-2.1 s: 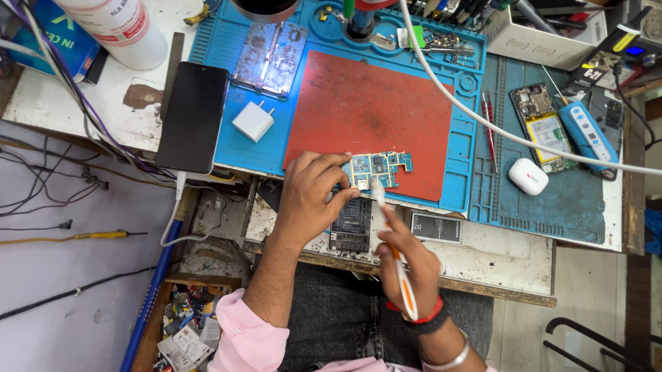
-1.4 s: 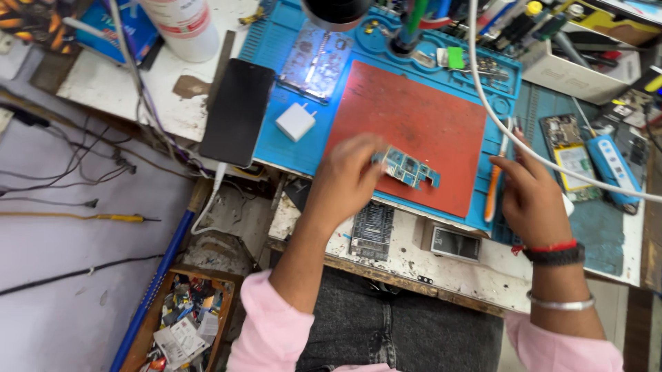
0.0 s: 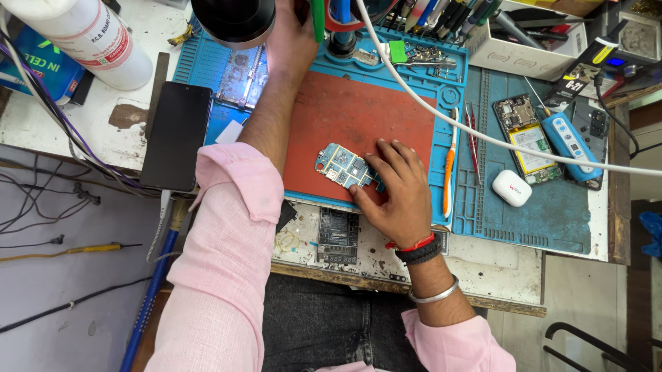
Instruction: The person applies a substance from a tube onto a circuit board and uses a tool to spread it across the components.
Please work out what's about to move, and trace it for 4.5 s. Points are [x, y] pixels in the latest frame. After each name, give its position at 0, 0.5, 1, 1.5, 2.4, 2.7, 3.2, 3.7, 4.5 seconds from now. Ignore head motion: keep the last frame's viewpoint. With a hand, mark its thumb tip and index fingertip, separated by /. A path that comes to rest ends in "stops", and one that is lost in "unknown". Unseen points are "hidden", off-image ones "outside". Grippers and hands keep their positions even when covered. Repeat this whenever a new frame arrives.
blue circuit board: [350, 168] [348, 170] [355, 176] [356, 183] [351, 176] [351, 177] [354, 174] stops
syringe tube of paste: hidden hidden [297, 112] [404, 163] [398, 147] [396, 147] [402, 145] [404, 148] [402, 117]
left hand: [319, 8]/outside [309, 10]/[299, 5] [314, 114]/[305, 109] [350, 191]/[346, 148] [350, 197]/[334, 157] [347, 195]/[334, 157] [349, 193]/[336, 154] [349, 194]/[338, 155] [357, 181]/[336, 140]
right hand: [355, 187]/[368, 156] [356, 190]/[370, 160] [373, 189]/[388, 147] [457, 144]/[427, 151] [447, 111]/[429, 146] [443, 113]/[427, 148] [448, 109]/[429, 143] [450, 113]/[431, 147] [413, 111]/[425, 94]

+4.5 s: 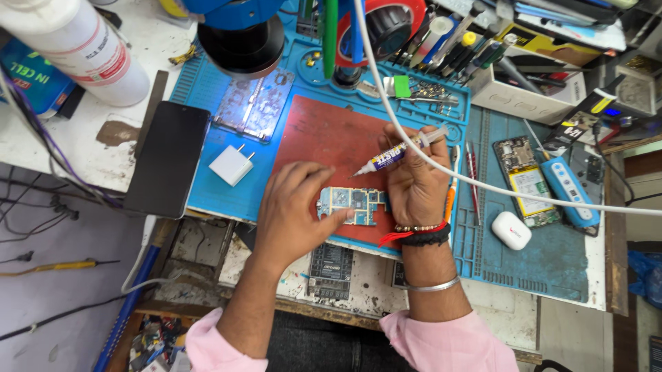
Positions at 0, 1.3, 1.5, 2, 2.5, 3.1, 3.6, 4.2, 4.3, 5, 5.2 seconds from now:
orange and white toothbrush: [452, 191] [452, 202] [471, 208] [446, 221] [423, 235] [413, 239] [404, 238] [384, 242] [383, 237] [409, 231] [400, 235]
syringe tube of paste: [399, 153] [336, 146] [336, 147] [330, 144] [263, 106] stops
left hand: [350, 215]/[331, 171] [325, 170]/[313, 158] [321, 168]/[304, 145] [330, 179]/[318, 160] [335, 188]/[325, 170] [347, 226]/[338, 185] [344, 230]/[340, 190] [344, 230]/[335, 187] stops
right hand: [410, 148]/[422, 131] [444, 212]/[460, 191] [468, 215]/[463, 197] [458, 233]/[439, 211] [442, 244]/[414, 209] [417, 244]/[407, 221] [402, 237]/[402, 220] [385, 246]/[387, 231] [388, 241]/[389, 227] [412, 234]/[415, 226] [403, 237]/[408, 229]

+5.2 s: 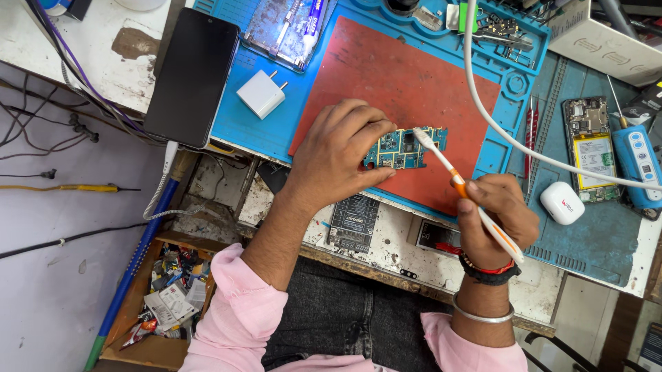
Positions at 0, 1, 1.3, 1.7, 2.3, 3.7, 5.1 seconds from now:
orange and white toothbrush: [464, 191] [451, 187] [451, 191] [437, 183] [452, 181] [442, 181] [462, 181]
left hand: [390, 176]/[391, 128] [390, 172]/[401, 107] [391, 172]/[402, 108] [390, 173]/[401, 115] [392, 174]/[401, 123] [391, 173]/[399, 124] [401, 167]/[384, 128]
right hand: [460, 194]/[469, 185] [448, 194]/[454, 178] [446, 191]/[450, 178] [439, 192]/[443, 177] [446, 190]/[449, 176] [442, 194]/[441, 178] [471, 200]/[459, 164]

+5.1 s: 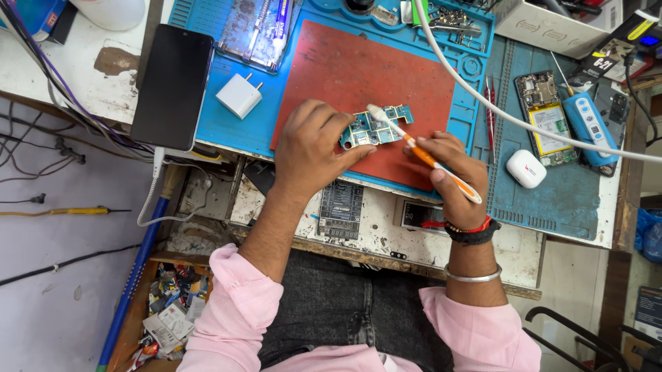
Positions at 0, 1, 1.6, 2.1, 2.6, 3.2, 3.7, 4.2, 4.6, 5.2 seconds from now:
blue circuit board: [373, 127] [376, 123] [380, 122] [381, 124] [376, 122] [378, 119] stops
orange and white toothbrush: [424, 155] [403, 156] [412, 160] [408, 156] [420, 166] [427, 169] [420, 165] [417, 162] [422, 168] [415, 173]
left hand: [371, 152]/[350, 117] [350, 122]/[344, 116] [353, 121]/[347, 113] [354, 121]/[349, 114] [366, 150]/[356, 105] [368, 147]/[353, 111] [367, 146]/[353, 113] [365, 144]/[352, 112] [365, 144]/[351, 114] [362, 146]/[354, 106]
right hand: [433, 170]/[421, 141] [408, 175]/[404, 151] [416, 175]/[410, 152] [414, 173]/[407, 148] [419, 179]/[411, 152] [424, 180]/[417, 157] [422, 180]/[413, 157] [420, 177]/[412, 152] [420, 175]/[415, 154] [408, 180]/[411, 165]

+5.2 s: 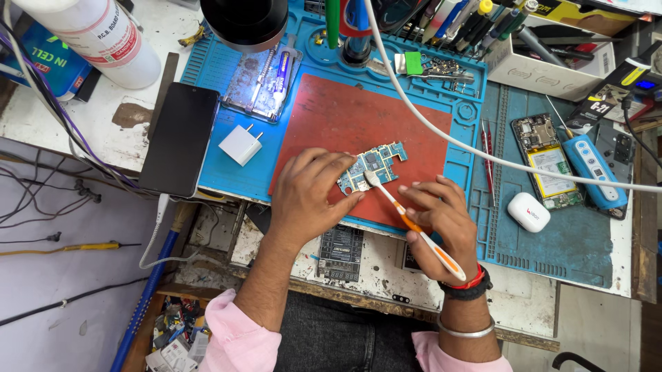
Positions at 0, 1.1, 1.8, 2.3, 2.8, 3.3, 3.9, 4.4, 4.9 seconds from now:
orange and white toothbrush: [412, 223] [410, 216] [409, 215] [408, 216] [408, 218] [393, 208] [395, 221] [379, 217] [387, 228]
syringe tube of paste: [282, 71] [297, 62] hidden hidden hidden hidden hidden hidden hidden
left hand: [360, 196]/[351, 160] [297, 76]/[283, 73] outside [299, 9]/outside [309, 78]/[292, 64] [360, 196]/[346, 163] [361, 198]/[344, 163] [360, 197]/[349, 149] [357, 197]/[353, 163]
right hand: [406, 230]/[407, 215] [411, 230]/[393, 209] [405, 231]/[394, 204] [408, 235]/[393, 205] [404, 235]/[393, 200] [383, 231]/[379, 189] [376, 264]/[374, 199] [360, 260]/[369, 199] [363, 266]/[370, 206]

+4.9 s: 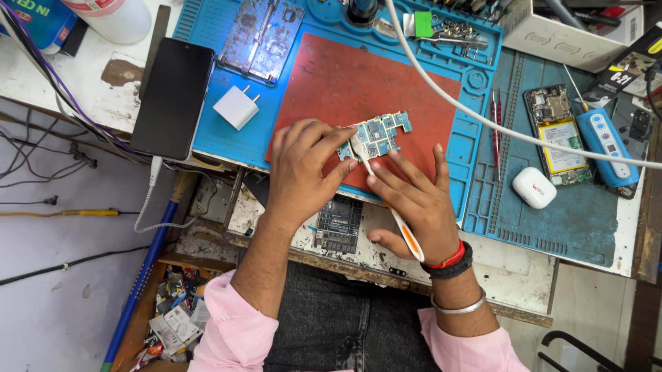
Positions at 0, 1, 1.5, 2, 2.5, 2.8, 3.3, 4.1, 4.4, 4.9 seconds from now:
orange and white toothbrush: [385, 197] [373, 202] [365, 196] [378, 199] [375, 194] [379, 198] [375, 197] [374, 194] [374, 188] [374, 196]
right hand: [358, 235]/[368, 175] [349, 195]/[354, 177] [360, 186]/[354, 164] [366, 188]/[367, 172] [369, 189]/[369, 157] [369, 189]/[369, 154] [370, 192]/[365, 159] [362, 182]/[361, 158] [362, 177]/[361, 157] [363, 180]/[355, 157]

